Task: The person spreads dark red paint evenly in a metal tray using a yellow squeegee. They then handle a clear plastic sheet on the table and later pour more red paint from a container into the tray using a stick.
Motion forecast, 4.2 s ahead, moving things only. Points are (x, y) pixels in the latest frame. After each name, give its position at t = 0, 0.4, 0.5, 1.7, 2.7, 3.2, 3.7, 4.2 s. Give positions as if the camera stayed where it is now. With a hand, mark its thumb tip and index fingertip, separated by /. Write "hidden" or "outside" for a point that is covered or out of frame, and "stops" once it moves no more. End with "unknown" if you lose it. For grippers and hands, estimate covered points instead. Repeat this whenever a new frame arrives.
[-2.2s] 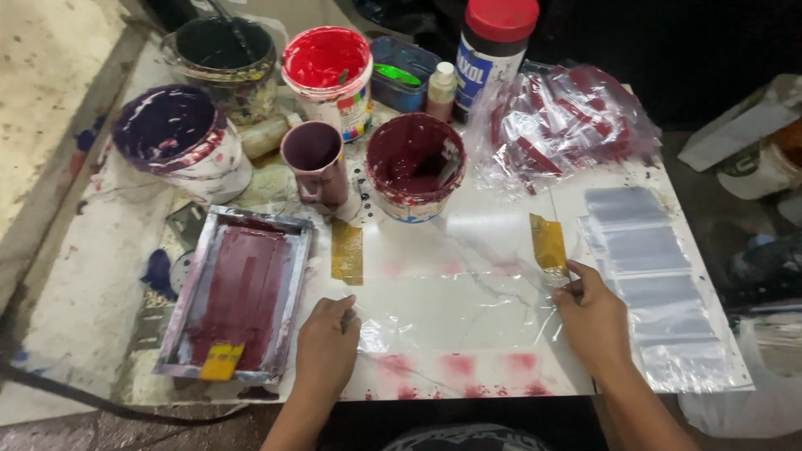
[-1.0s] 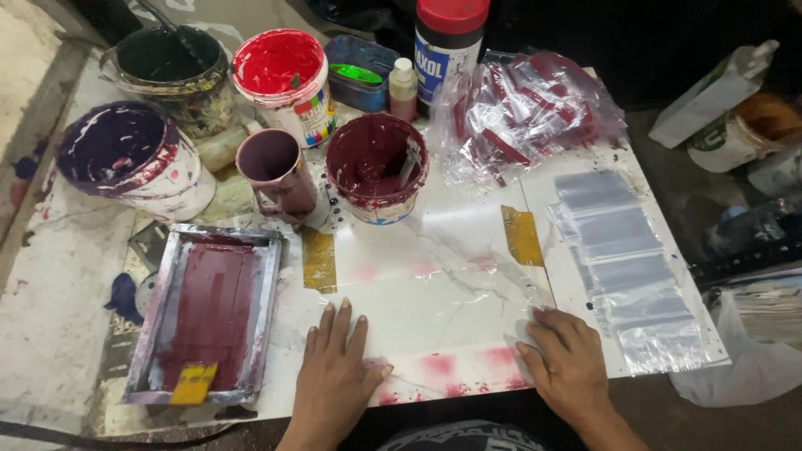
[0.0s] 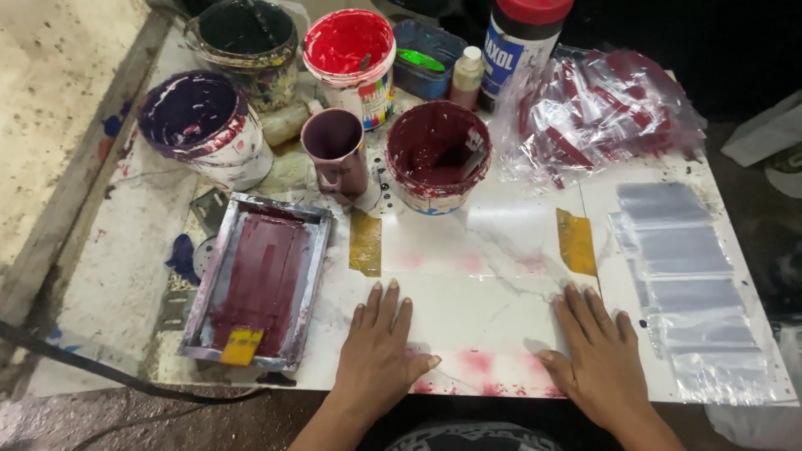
left hand: (434, 359)/(407, 301) (427, 357)/(397, 300) (426, 356)/(395, 301) stops
right hand: (544, 353)/(558, 298) (542, 340)/(558, 288) (542, 339)/(558, 287) (559, 337)/(572, 304) (562, 333)/(577, 307) stops

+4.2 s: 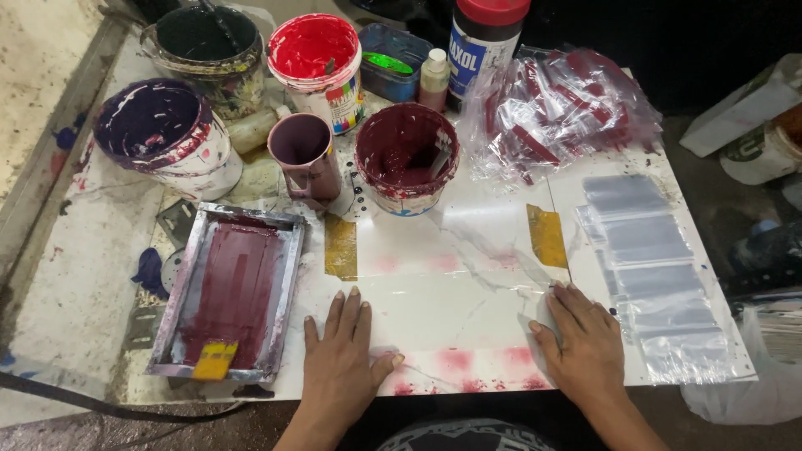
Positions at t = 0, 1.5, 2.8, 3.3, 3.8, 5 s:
left hand: (398, 356)/(366, 307) (401, 354)/(367, 305) (415, 347)/(380, 293) (389, 334)/(368, 291) (388, 332)/(366, 293) (397, 338)/(368, 292)
right hand: (538, 323)/(550, 297) (540, 325)/(551, 298) (519, 340)/(535, 294) stops

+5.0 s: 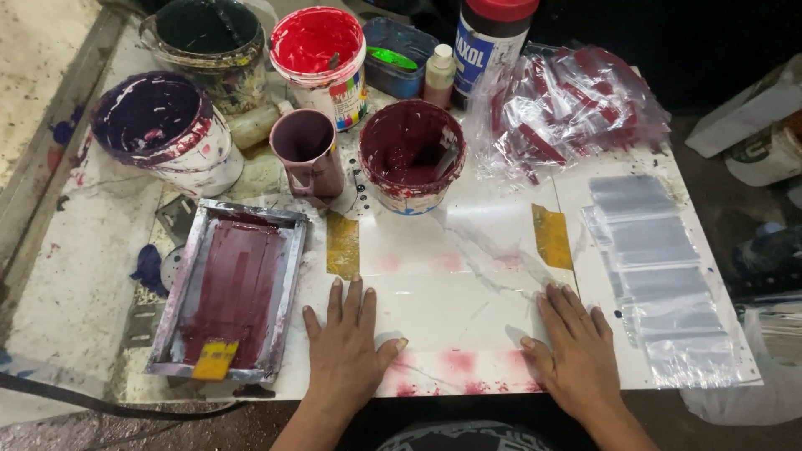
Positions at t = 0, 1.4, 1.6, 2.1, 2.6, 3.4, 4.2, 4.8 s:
metal screen frame with dark red paint: (231, 291) (231, 291) (231, 291) (231, 291) (244, 287) (350, 333) (508, 310) (500, 317)
left hand: (400, 339)/(370, 292) (407, 345)/(372, 297) (406, 345)/(372, 297) (289, 300)/(268, 285) (187, 296)/(178, 307) (288, 344)/(279, 350) (459, 318)/(450, 328) (454, 328)/(442, 317)
right hand: (527, 341)/(541, 295) (530, 341)/(542, 296) (530, 340)/(542, 296) (542, 338)/(554, 297) (331, 358)/(328, 322) (429, 399)/(420, 353) (589, 387)/(576, 356) (594, 395)/(581, 366)

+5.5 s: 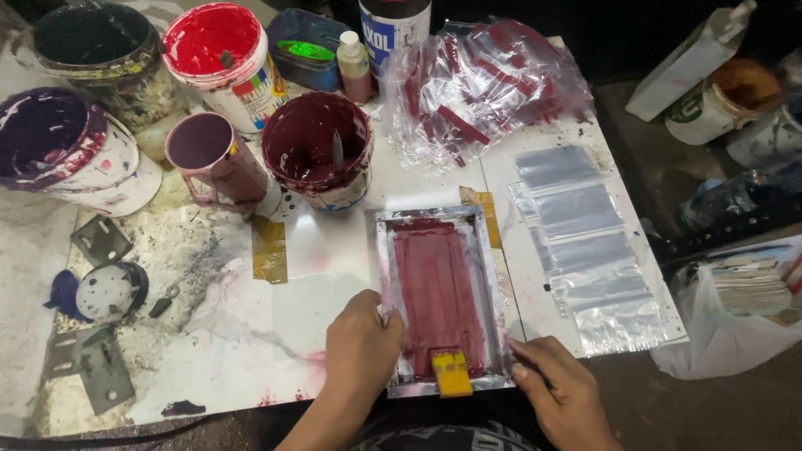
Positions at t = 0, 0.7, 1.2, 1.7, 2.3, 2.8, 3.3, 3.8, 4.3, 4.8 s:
metal screen frame with dark red paint: (439, 301) (444, 299) (449, 302) (431, 301) (458, 302) stops
left hand: (391, 314)/(381, 305) (398, 318)/(387, 306) (403, 318)/(391, 305) (386, 318)/(371, 307) (413, 317)/(402, 315) (407, 316)/(397, 308) (407, 316)/(392, 303) stops
right hand: (519, 369)/(509, 340) (524, 376)/(517, 337) (528, 376)/(523, 338) (527, 359)/(518, 336) (540, 371)/(530, 346) (534, 371)/(526, 341) stops

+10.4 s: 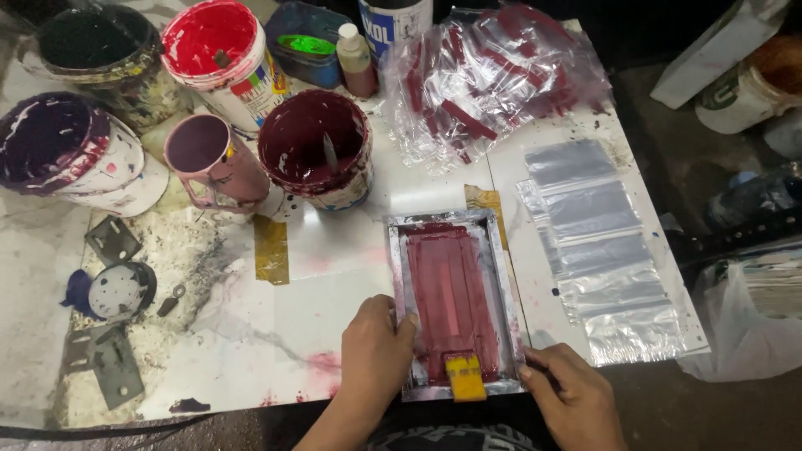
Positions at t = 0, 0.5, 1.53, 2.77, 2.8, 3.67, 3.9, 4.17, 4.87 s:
tub of dark red paint: (317, 149) (317, 149) (317, 149) (317, 149) (317, 149) (317, 149) (317, 149) (317, 149) (330, 190)
left hand: (410, 318)/(396, 312) (410, 321)/(400, 283) unknown
right hand: (525, 371)/(523, 354) (530, 363)/(518, 330) (548, 345)/(544, 323) (540, 329)/(532, 309) (538, 329)/(531, 308) (463, 378)/(450, 345) (414, 301)/(407, 254) (392, 162)/(396, 143) (371, 195)/(371, 170)

